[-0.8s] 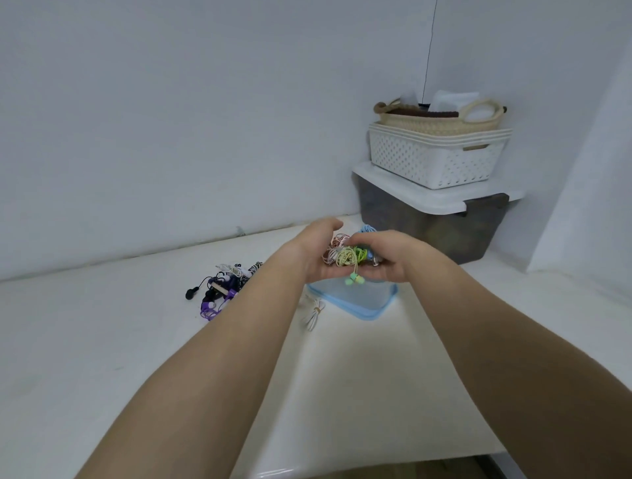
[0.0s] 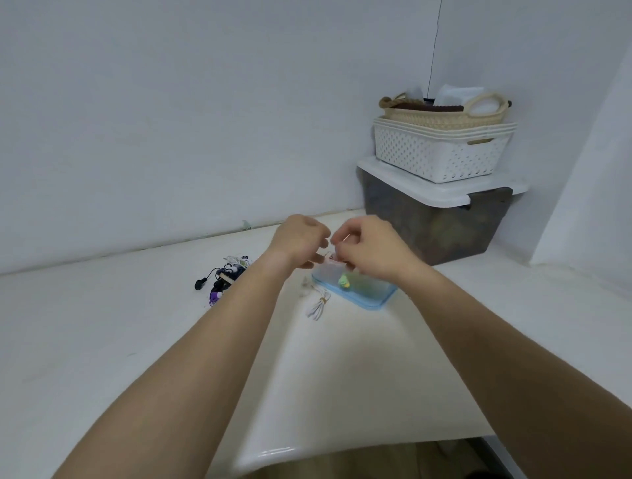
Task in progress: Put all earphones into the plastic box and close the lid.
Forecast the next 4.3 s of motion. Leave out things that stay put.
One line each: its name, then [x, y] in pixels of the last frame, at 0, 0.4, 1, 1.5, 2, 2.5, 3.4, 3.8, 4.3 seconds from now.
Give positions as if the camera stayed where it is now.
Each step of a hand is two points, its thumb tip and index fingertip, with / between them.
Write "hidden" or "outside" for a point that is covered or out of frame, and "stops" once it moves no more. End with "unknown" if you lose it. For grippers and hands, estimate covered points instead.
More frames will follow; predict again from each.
bunch of green, pink and blue earphones: [354, 279] [354, 279] [354, 279] [354, 279] [354, 279] [354, 279] [354, 279] [354, 279] [320, 272]
bunch of black, purple and white earphones: [224, 278] [244, 275] [233, 276] [222, 268] [280, 216] [357, 249] [361, 242] [352, 247] [306, 240]
clear plastic box: [355, 282] [355, 282] [355, 282] [355, 282] [355, 282] [355, 282] [355, 282] [355, 282] [315, 261]
left hand: [324, 232]/[329, 235] [256, 302]/[234, 264] [255, 306]/[219, 257] [241, 270]/[217, 258] [296, 210]/[287, 204] [343, 226]/[335, 216] [345, 256]/[360, 252] [340, 275]/[345, 265] [294, 265]/[301, 257]
right hand: [345, 248]/[333, 248] [304, 305]/[304, 294] [258, 254]/[253, 252] [230, 263]/[238, 261] [282, 204]/[285, 206] [358, 209]/[355, 229] [359, 266]/[350, 248] [358, 266]/[367, 259] [375, 276]/[386, 271]

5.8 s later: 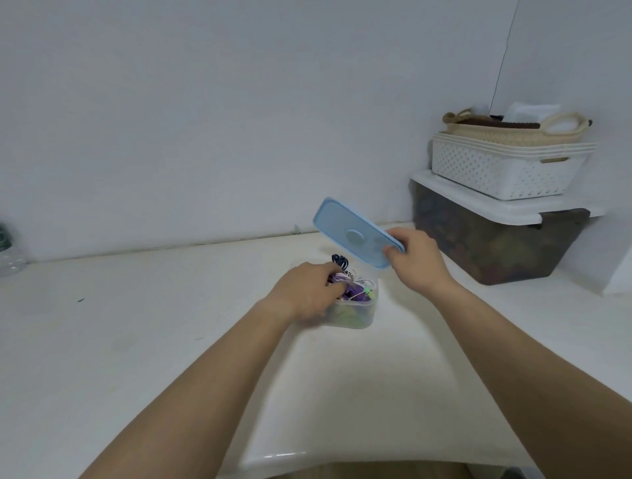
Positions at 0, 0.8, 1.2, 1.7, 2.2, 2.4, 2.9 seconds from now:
bunch of black, purple and white earphones: [349, 283] [327, 294] [327, 294] hidden hidden hidden hidden
clear plastic box: [348, 304] [333, 305] [334, 307] [335, 308] [348, 301] [371, 294] [410, 275]
blue plastic lid: [357, 235] [334, 263] [336, 273] [335, 279] [348, 273] [372, 265] [411, 250]
left hand: [346, 284]/[344, 284] [290, 273]/[295, 283] [293, 277]/[298, 264] [287, 283]/[293, 273] [338, 284]/[323, 286] [354, 273]/[358, 275] [419, 259]/[401, 260]
right hand: [390, 248]/[377, 241] [368, 283]/[345, 278] [363, 307]/[349, 296] [368, 286]/[354, 270] [353, 293]/[370, 269] [388, 282]/[400, 273] [433, 270]/[441, 266]

